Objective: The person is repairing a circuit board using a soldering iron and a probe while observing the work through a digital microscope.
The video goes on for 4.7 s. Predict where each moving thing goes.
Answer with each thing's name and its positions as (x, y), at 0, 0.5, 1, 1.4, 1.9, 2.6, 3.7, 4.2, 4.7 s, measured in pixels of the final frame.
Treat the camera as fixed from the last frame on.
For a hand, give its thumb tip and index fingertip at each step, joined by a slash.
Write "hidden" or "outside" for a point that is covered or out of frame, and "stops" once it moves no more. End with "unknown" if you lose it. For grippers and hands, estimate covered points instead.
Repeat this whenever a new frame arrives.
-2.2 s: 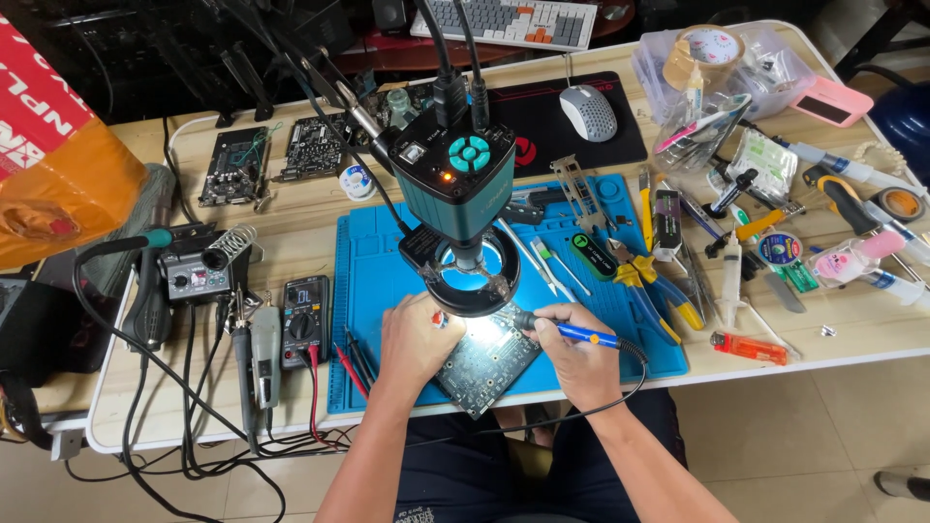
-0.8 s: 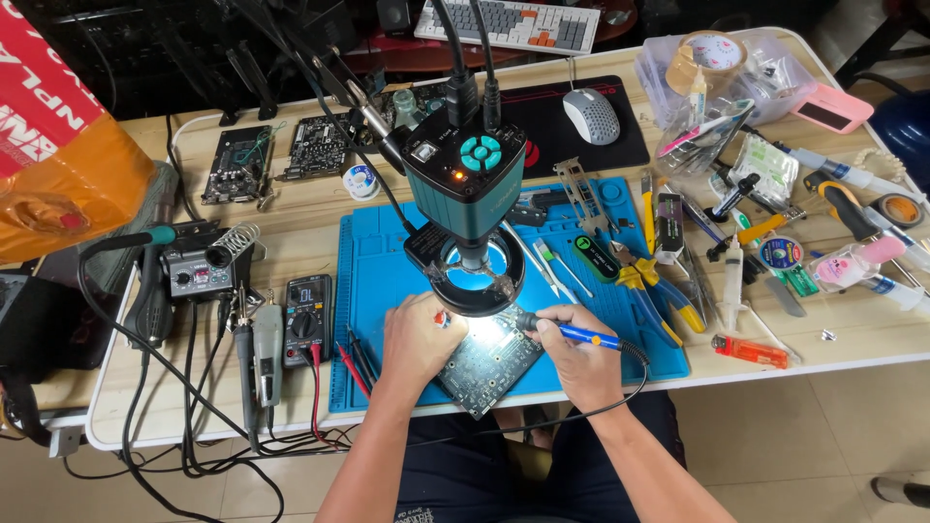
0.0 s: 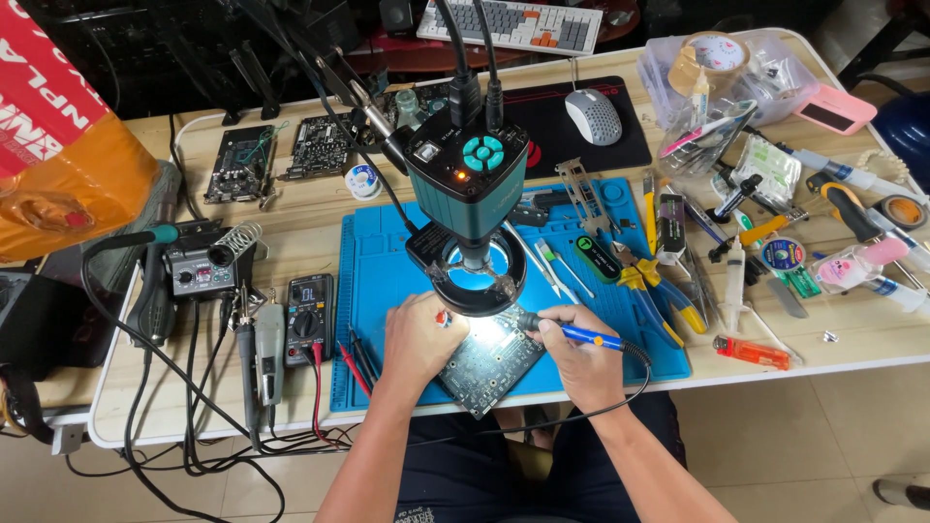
red and white solder wire spool: (443, 318) (443, 317) (443, 318) (443, 318) (443, 318) (440, 315) (415, 299) (393, 304) (393, 304)
left hand: (456, 315)/(453, 328) (456, 316)/(452, 328) (456, 315)/(450, 330) (456, 315)/(449, 330) (455, 314)/(449, 329) (452, 313)/(444, 331) (423, 292)/(418, 288) (509, 484)/(546, 496) outside

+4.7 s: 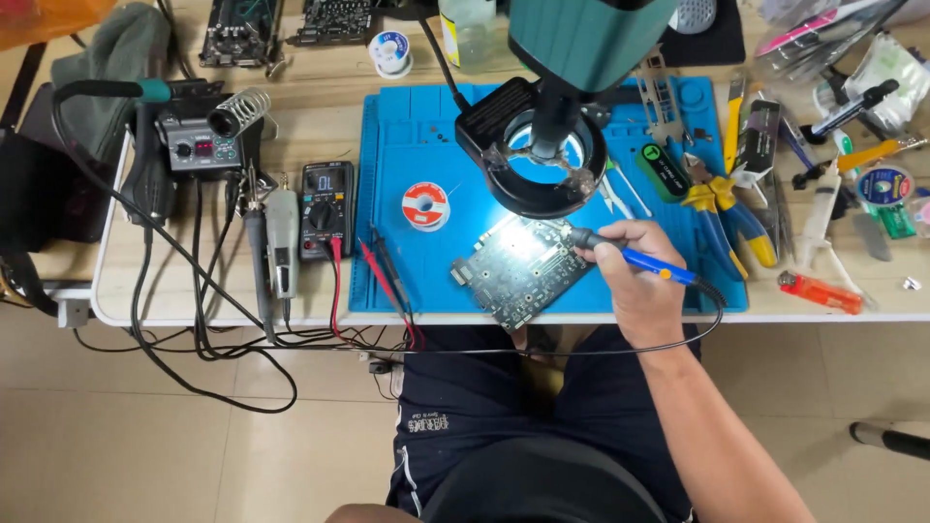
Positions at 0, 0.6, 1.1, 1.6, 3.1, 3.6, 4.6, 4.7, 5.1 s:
left hand: outside (538, 311)/(490, 244) (547, 329)/(496, 243) (545, 322)/(496, 247) stops

